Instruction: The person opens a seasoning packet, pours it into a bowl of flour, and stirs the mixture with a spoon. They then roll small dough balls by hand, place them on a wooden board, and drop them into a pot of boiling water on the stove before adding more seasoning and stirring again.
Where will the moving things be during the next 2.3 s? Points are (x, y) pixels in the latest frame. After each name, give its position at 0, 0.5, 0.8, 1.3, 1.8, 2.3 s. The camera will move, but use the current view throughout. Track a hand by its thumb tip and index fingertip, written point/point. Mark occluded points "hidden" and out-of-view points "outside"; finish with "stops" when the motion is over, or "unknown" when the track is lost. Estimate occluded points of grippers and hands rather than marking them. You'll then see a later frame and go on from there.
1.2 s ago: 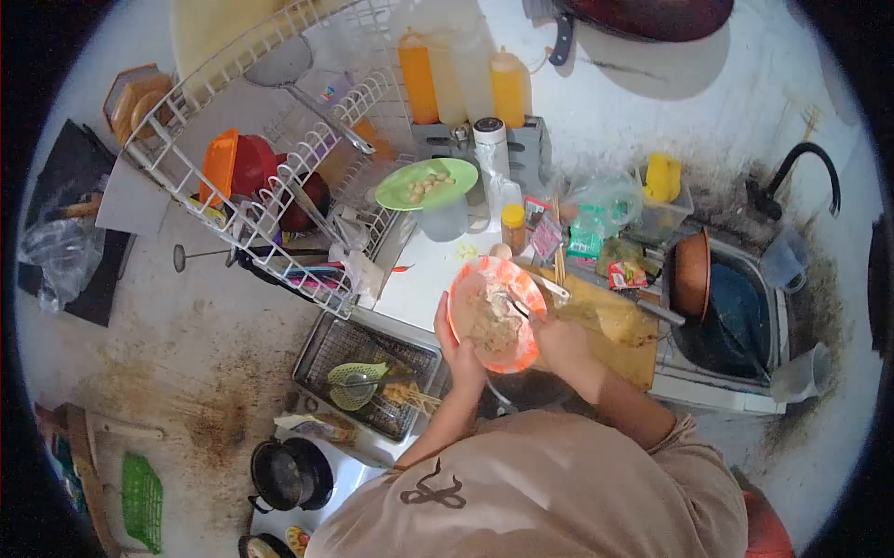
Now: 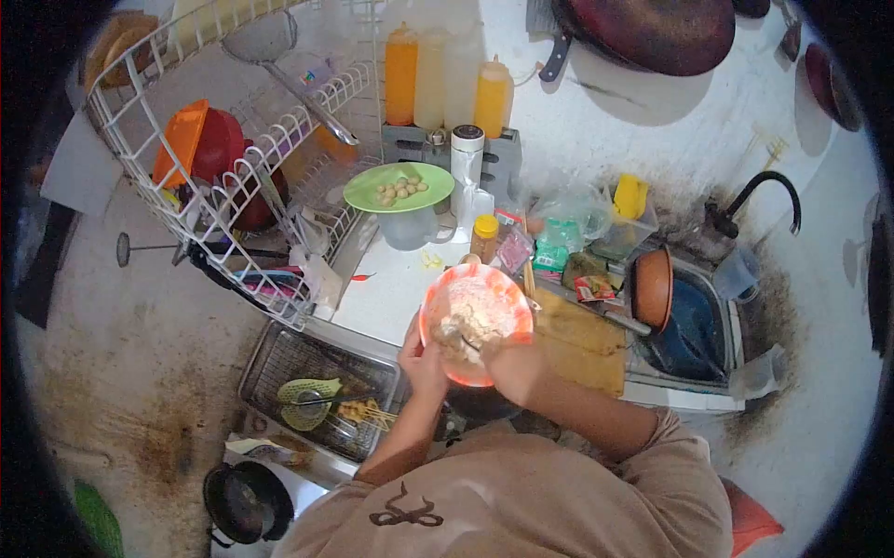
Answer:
orange and white bowl of dough: (475, 324) (460, 298) (449, 314) (450, 325) (451, 323) (440, 326)
metal spoon: (468, 343) (494, 310) (444, 341) (481, 333) (480, 346) (468, 359)
left hand: (437, 343)/(429, 309) (418, 324)/(404, 280) (404, 332)/(398, 298) (407, 340)/(400, 305) (410, 340)/(407, 304) (393, 340)/(392, 304)
right hand: (495, 362)/(496, 352) (519, 340)/(524, 341) (466, 357)/(469, 359) (510, 356)/(509, 350) (514, 370)/(511, 360) (504, 377)/(502, 373)

